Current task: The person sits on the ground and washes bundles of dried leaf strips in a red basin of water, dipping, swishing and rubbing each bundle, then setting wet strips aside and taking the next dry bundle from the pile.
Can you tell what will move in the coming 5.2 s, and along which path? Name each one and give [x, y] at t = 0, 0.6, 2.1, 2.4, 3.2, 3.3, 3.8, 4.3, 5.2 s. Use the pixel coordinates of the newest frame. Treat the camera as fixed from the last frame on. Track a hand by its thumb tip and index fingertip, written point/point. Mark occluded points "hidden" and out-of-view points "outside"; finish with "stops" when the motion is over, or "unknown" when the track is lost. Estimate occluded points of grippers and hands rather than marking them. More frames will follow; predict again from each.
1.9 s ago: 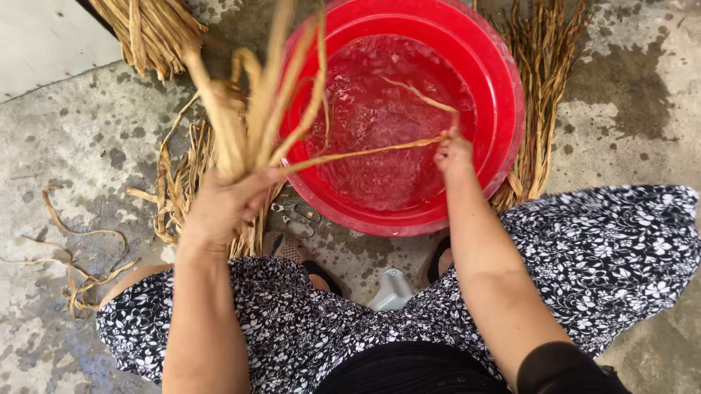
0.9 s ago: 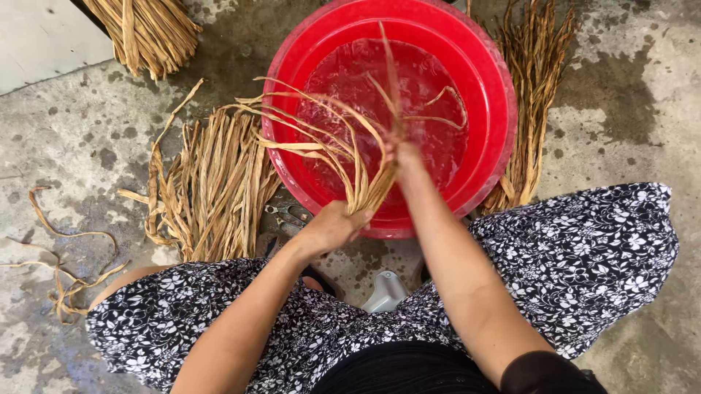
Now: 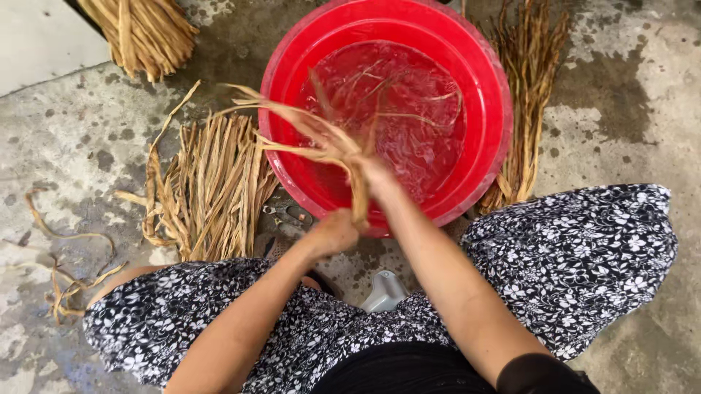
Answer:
bundle of dried leaf strips: [348, 159] [327, 128] [345, 119] [347, 121] [370, 105] [364, 104] [360, 104] [347, 109] [345, 109]
left hand: [366, 226]/[358, 231] [320, 183]/[323, 189] [343, 166]/[348, 178] [345, 171]/[351, 173] [372, 156]/[385, 160] [365, 149]/[381, 148] [359, 142]/[382, 151] [353, 143]/[374, 142] [352, 142]/[372, 150]
right hand: [348, 153]/[347, 155] [387, 122]/[374, 131] [366, 143]/[358, 152] [420, 140]/[412, 149] [366, 160]/[365, 159] [357, 156]/[369, 149] [358, 154]/[373, 134] [348, 163]/[348, 147] [350, 163]/[349, 147]

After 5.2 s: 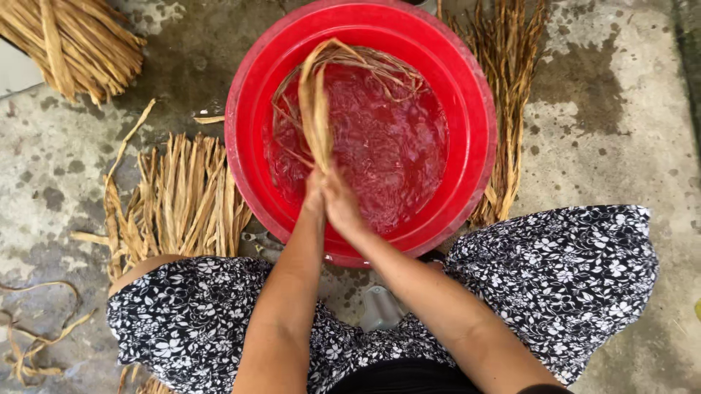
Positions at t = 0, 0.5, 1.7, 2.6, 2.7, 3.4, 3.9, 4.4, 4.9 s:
bundle of dried leaf strips: [315, 104] [330, 132] [341, 124] [336, 120] [353, 121] [305, 129] [364, 176] [297, 109] [367, 186]
left hand: [325, 138]/[347, 144] [356, 157]/[363, 168] [365, 180]/[362, 203] [358, 171]/[356, 189] [367, 182]/[361, 204] [308, 171]/[312, 178] [352, 232]/[341, 235] [283, 177]/[288, 184] [357, 233]/[347, 257]
right hand: [325, 162]/[323, 144] [360, 162]/[362, 157] [345, 132]/[339, 137] [329, 124]/[319, 129] [352, 116]/[344, 117] [322, 135]/[319, 126] [367, 124]/[361, 132] [397, 102]/[355, 109] [397, 128]/[383, 126]

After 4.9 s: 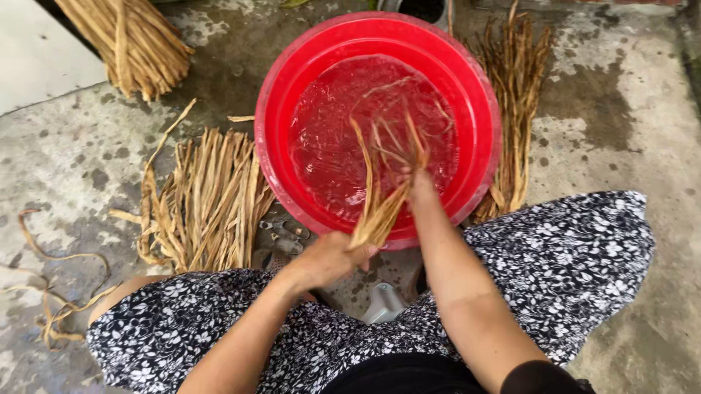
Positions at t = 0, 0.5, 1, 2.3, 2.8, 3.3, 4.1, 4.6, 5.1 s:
bundle of dried leaf strips: [383, 202] [320, 149] [390, 214] [317, 131] [337, 130] [397, 134] [380, 153] [433, 18] [616, 106]
left hand: [370, 243]/[359, 268] [322, 197]/[322, 211] [377, 263]/[366, 277] [275, 208]/[279, 218] [362, 212]/[352, 200] [343, 211]/[328, 187] [356, 210]/[348, 187] [362, 191]/[357, 165] [336, 209]/[333, 183]
right hand: [415, 151]/[402, 149] [347, 151]/[336, 157] [403, 149]/[395, 154] [462, 118]/[448, 127] [333, 176]/[323, 183] [417, 170]/[419, 171] [429, 174]/[426, 174] outside [610, 91]/[634, 80]

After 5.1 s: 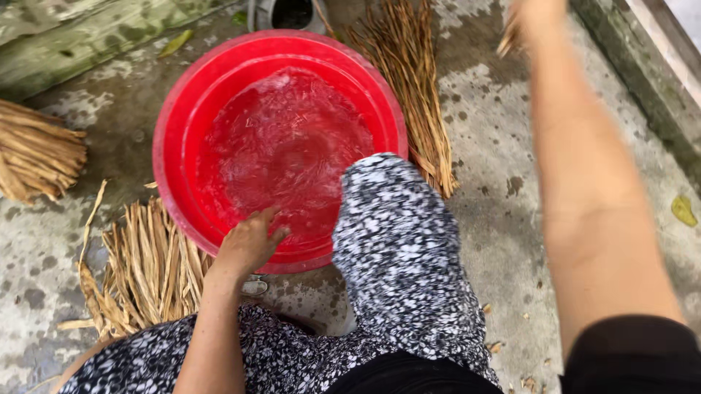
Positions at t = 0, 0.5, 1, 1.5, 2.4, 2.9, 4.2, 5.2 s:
bundle of dried leaf strips: [508, 38] [414, 107] [414, 90] hidden hidden hidden hidden hidden
bundle of dried leaf strips: hidden hidden hidden hidden [172, 279] [178, 280] [201, 120] [318, 131]
left hand: [288, 230]/[277, 205] [283, 244]/[272, 219] [275, 225]/[261, 196] [43, 272]/[26, 254] [195, 281]/[148, 323] [203, 281]/[182, 292] [206, 156]/[181, 119] [229, 187]/[208, 158]
right hand: [496, 27]/[512, 9] [431, 160]/[455, 137] [416, 160]/[438, 136] [395, 30]/[385, 4] [442, 60]/[434, 42] [432, 60]/[422, 47] [266, 144]/[225, 31] [323, 154]/[348, 143]

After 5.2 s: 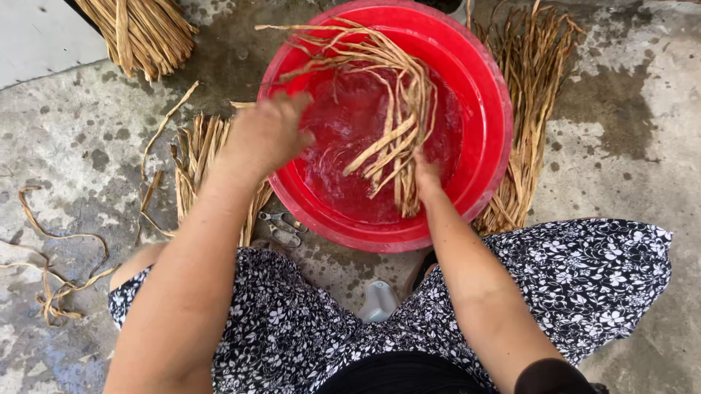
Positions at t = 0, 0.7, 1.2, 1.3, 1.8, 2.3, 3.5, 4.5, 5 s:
bundle of dried leaf strips: [403, 120] [396, 121] [391, 136] [391, 135] [390, 120] [382, 106] [389, 110] [401, 117] [416, 119]
small bunch of leaf strips: hidden hidden hidden hidden hidden hidden hidden [367, 188] [252, 80]
left hand: [309, 139]/[302, 103] [376, 174]/[359, 139] [374, 219]/[369, 218] [375, 211]/[366, 211] [350, 180]/[344, 180] [341, 163]/[343, 171] [369, 185]/[366, 200] [355, 203]/[350, 224] [238, 143]/[254, 138]
right hand: [399, 145]/[424, 144] [370, 162]/[376, 161] [371, 203]/[369, 204] [380, 194]/[382, 191] [358, 156]/[363, 165] [349, 128]/[342, 142] [367, 135]/[349, 147] [381, 146]/[374, 147] [454, 110]/[437, 116]

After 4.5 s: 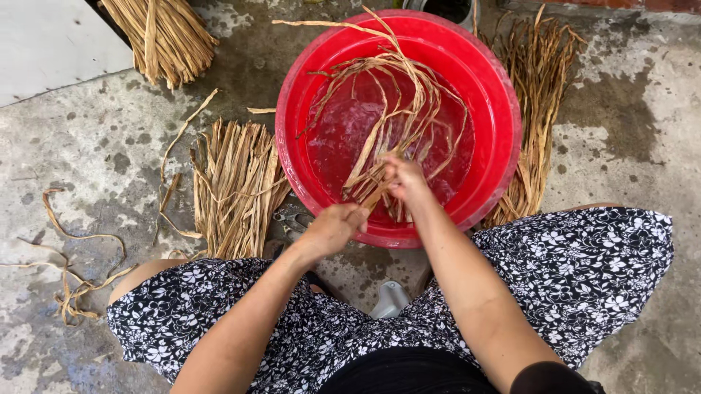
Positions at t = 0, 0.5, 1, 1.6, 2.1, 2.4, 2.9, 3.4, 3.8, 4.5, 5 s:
bundle of dried leaf strips: [407, 126] [423, 129] stops
small bunch of leaf strips: [375, 195] [267, 90] [303, 114] [304, 125] [337, 142] [360, 167] [234, 117] [322, 137] [328, 136] [326, 142] [308, 142]
left hand: [363, 209]/[358, 230] [252, 150]/[268, 145] [325, 163]/[331, 160] [332, 171]/[337, 167] [348, 174]/[344, 184] [365, 197]/[365, 212] [253, 143]/[261, 123] [337, 168]/[343, 162] [342, 170]/[344, 163] [335, 128]/[340, 136] [317, 160]/[319, 168]
right hand: [387, 155]/[380, 155] [458, 119]/[441, 126] [370, 171]/[370, 172] [367, 178]/[364, 183] [345, 151]/[339, 160] [385, 151]/[380, 153] [405, 152]/[401, 155] [374, 151]/[369, 147] [374, 144]/[364, 144] [444, 161]/[432, 157] [301, 158]/[291, 171]

